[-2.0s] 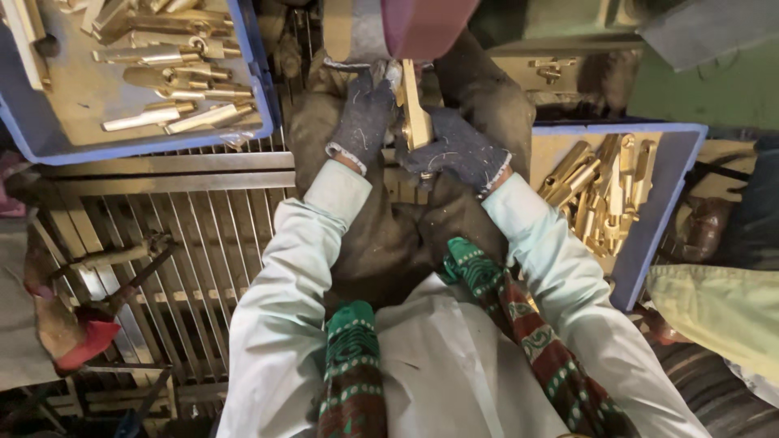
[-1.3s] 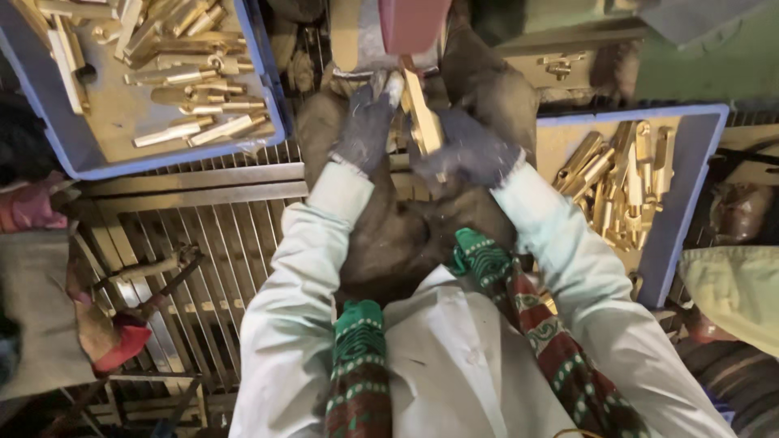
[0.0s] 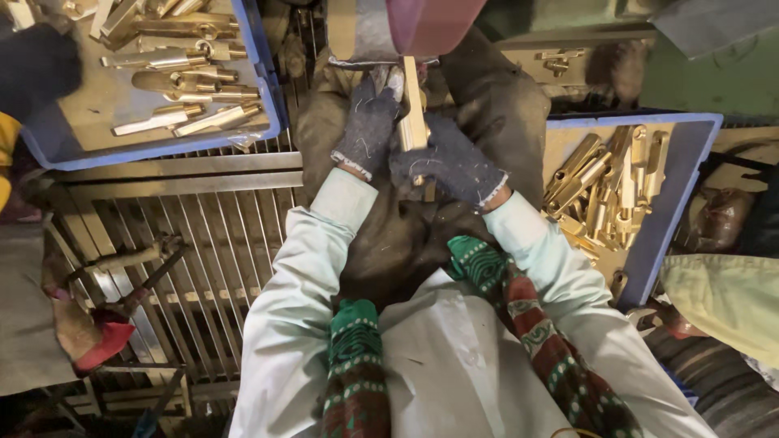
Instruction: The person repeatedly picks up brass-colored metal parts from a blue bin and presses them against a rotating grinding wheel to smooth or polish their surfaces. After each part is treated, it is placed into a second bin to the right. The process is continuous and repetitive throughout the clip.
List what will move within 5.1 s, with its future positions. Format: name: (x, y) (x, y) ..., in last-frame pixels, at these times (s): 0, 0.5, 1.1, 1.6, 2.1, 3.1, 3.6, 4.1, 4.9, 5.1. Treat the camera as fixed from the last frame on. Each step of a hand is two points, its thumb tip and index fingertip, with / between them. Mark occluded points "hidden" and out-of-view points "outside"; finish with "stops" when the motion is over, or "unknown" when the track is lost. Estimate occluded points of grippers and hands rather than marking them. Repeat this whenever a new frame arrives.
brass handle part: (413, 112) (425, 115) (273, 75) (128, 37) stops
brass handle part: hidden hidden hidden hidden (616, 174) (436, 40) (436, 62) (417, 99) (404, 38) (402, 37)
dirty cloth pad: (381, 78) (391, 89) (155, 106) (251, 123) (345, 123) (352, 58) (378, 67) (342, 86) outside outside
left hand: (398, 78)/(409, 73) (408, 100)/(409, 82) (118, 98)/(139, 74) (206, 111)/(225, 79) (310, 104)/(330, 95) (387, 73)/(387, 50) (398, 75)/(393, 67) (385, 117)/(363, 70) outside (373, 2)/outside
right hand: (408, 161)/(399, 139) (419, 179)/(408, 151) (572, 192)/(591, 185) (580, 155)/(633, 152) (634, 177)/(637, 168) (482, 49)/(488, 28) (483, 54)/(496, 29) (436, 139)/(450, 85) (417, 73)/(419, 74) (416, 74)/(417, 75)

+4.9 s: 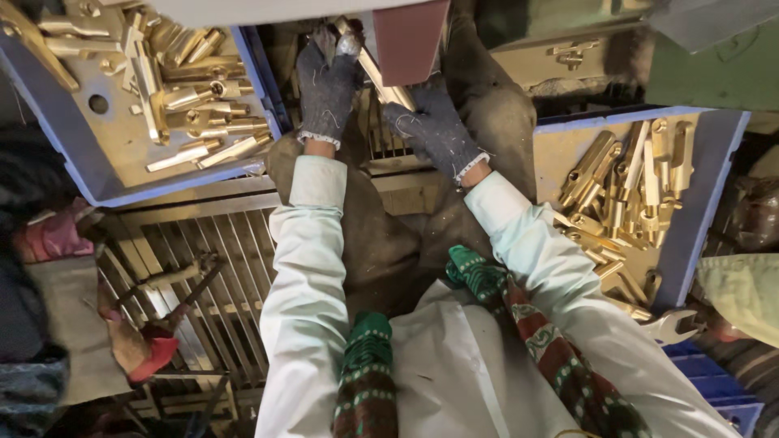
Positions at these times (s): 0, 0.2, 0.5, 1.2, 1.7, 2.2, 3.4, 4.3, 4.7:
brass handle part: (379, 75) (376, 75) (383, 80) (401, 92) (397, 93) (394, 94) (436, 83) (415, 89) (411, 105)
dirty cloth pad: (326, 43) (323, 43) (318, 54) (327, 106) (336, 92) (327, 110) (368, 92) (348, 105) (334, 115)
left hand: (349, 40)/(335, 32) (347, 46)/(335, 35) (344, 66)/(327, 41) (349, 108)/(344, 99) (355, 89)/(359, 95) (353, 105)/(350, 90) (389, 94)/(382, 87) (367, 107)/(370, 103) (358, 120)/(352, 119)
right hand: (389, 109)/(393, 108) (389, 110)/(393, 109) (399, 127)/(405, 103) (432, 89)/(444, 69) (418, 66)/(434, 44) (425, 89)/(445, 62) (466, 77)/(485, 55) (442, 87)/(461, 56) (425, 131)/(457, 89)

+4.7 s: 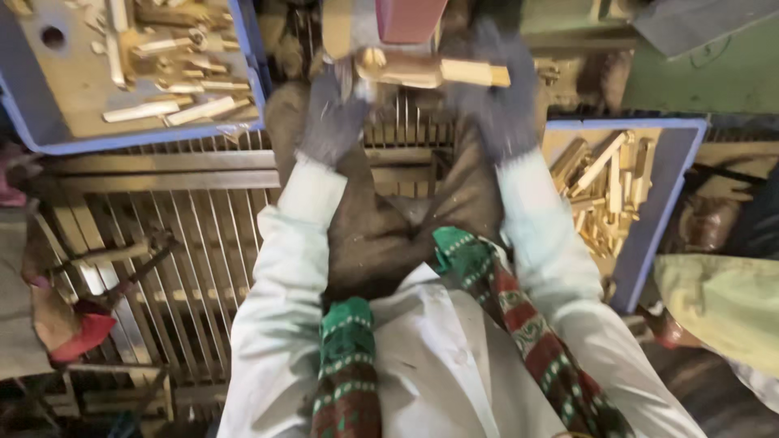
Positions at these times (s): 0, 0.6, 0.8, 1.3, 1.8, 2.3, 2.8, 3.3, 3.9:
brass handle part: (432, 71) (454, 150) (446, 80) (437, 59) (407, 78) (408, 109) (412, 101) (417, 179) (410, 117)
dirty cloth pad: (348, 75) (383, 139) (369, 78) (367, 68) (383, 59) (383, 73) (381, 74) (405, 159) (388, 83)
left hand: (373, 83)/(366, 83) (409, 179)/(417, 130) (393, 102)/(390, 85) (386, 75)/(378, 68) (405, 72)/(407, 47) (394, 78)/(402, 70) (397, 77)/(403, 72) (419, 200)/(427, 152) (403, 82)/(417, 79)
right hand: (448, 93)/(482, 56) (475, 192)/(517, 152) (472, 109)/(499, 84) (464, 81)/(489, 51) (405, 153)/(413, 93) (407, 142)/(399, 129) (416, 147)/(404, 117) (431, 242)/(404, 213) (399, 161)/(400, 137)

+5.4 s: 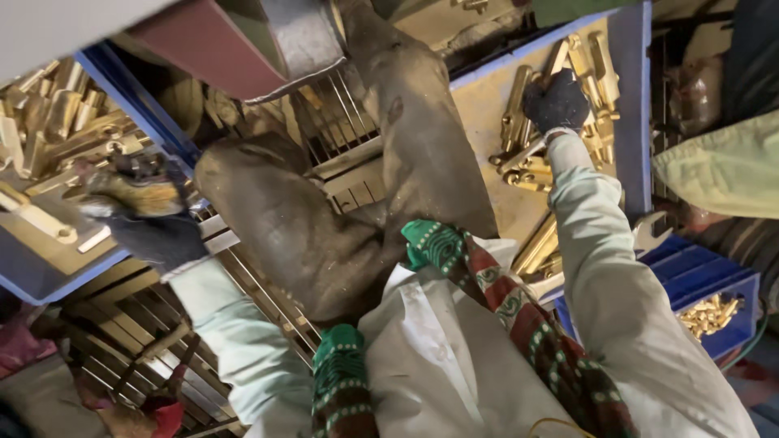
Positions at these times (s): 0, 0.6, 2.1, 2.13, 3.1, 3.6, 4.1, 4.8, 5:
brass handle part: (555, 61) (470, 113) (290, 52) (283, 53) (263, 68) (263, 78) (280, 117) (296, 71) (287, 70)
dirty cloth pad: (136, 189) (291, 158) (223, 88) (213, 93) (200, 43) (191, 59) (198, 145) (235, 101) (231, 100)
left hand: (75, 204)/(88, 173) (283, 165)/(280, 132) (249, 84)/(249, 72) (239, 90)/(237, 72) (215, 39)/(210, 36) (216, 55)/(197, 45) (238, 161)/(219, 117) (254, 93)/(255, 97) (251, 92)/(250, 90)
right hand: (535, 87)/(555, 85) (476, 151)/(473, 122) (323, 54)/(325, 15) (322, 66)/(325, 23) (283, 102)/(283, 96) (280, 111)/(285, 96) (317, 126)/(321, 83) (320, 56)/(335, 16) (316, 54)/(330, 18)

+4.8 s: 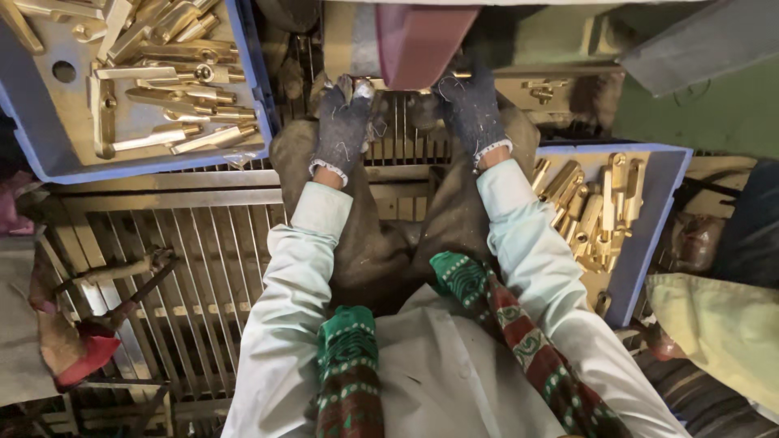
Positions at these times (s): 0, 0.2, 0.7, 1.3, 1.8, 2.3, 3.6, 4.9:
brass handle part: (411, 85) (408, 82) (455, 170) (453, 120) (443, 91) (436, 92) (420, 88) (414, 120)
dirty cloth pad: (348, 88) (347, 86) (372, 137) (388, 104) (386, 89) (376, 93) (355, 93) (381, 86)
left hand: (369, 88)/(365, 91) (369, 86)/(366, 84) (391, 167)/(387, 120) (403, 112)/(404, 95) (407, 89)/(409, 84) (398, 91)/(398, 85) (378, 94)/(377, 85) (396, 88)/(405, 88)
right hand: (441, 82)/(462, 56) (443, 79)/(462, 56) (476, 173)/(504, 112) (483, 123)/(492, 95) (475, 91)/(492, 72) (470, 89)/(486, 66) (452, 91)/(469, 57) (405, 160)/(402, 143)

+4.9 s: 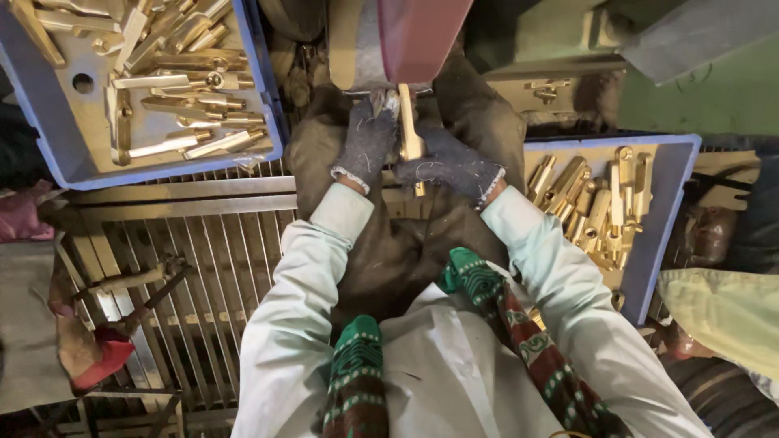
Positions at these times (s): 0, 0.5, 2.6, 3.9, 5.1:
brass handle part: (410, 134) (421, 149) (296, 136) (131, 67) (131, 67)
brass handle part: hidden hidden hidden (526, 167) (434, 84)
dirty cloth pad: (380, 101) (385, 122) (269, 140) (437, 164) (379, 90)
left hand: (394, 102)/(403, 102) (405, 128)/(408, 119) (228, 118)/(245, 101) (456, 199)/(442, 141) (404, 95)/(400, 89)
right hand: (403, 172)/(400, 156) (421, 190)/(411, 165) (533, 175)/(542, 156) (544, 170)/(582, 140) (471, 75)/(481, 66)

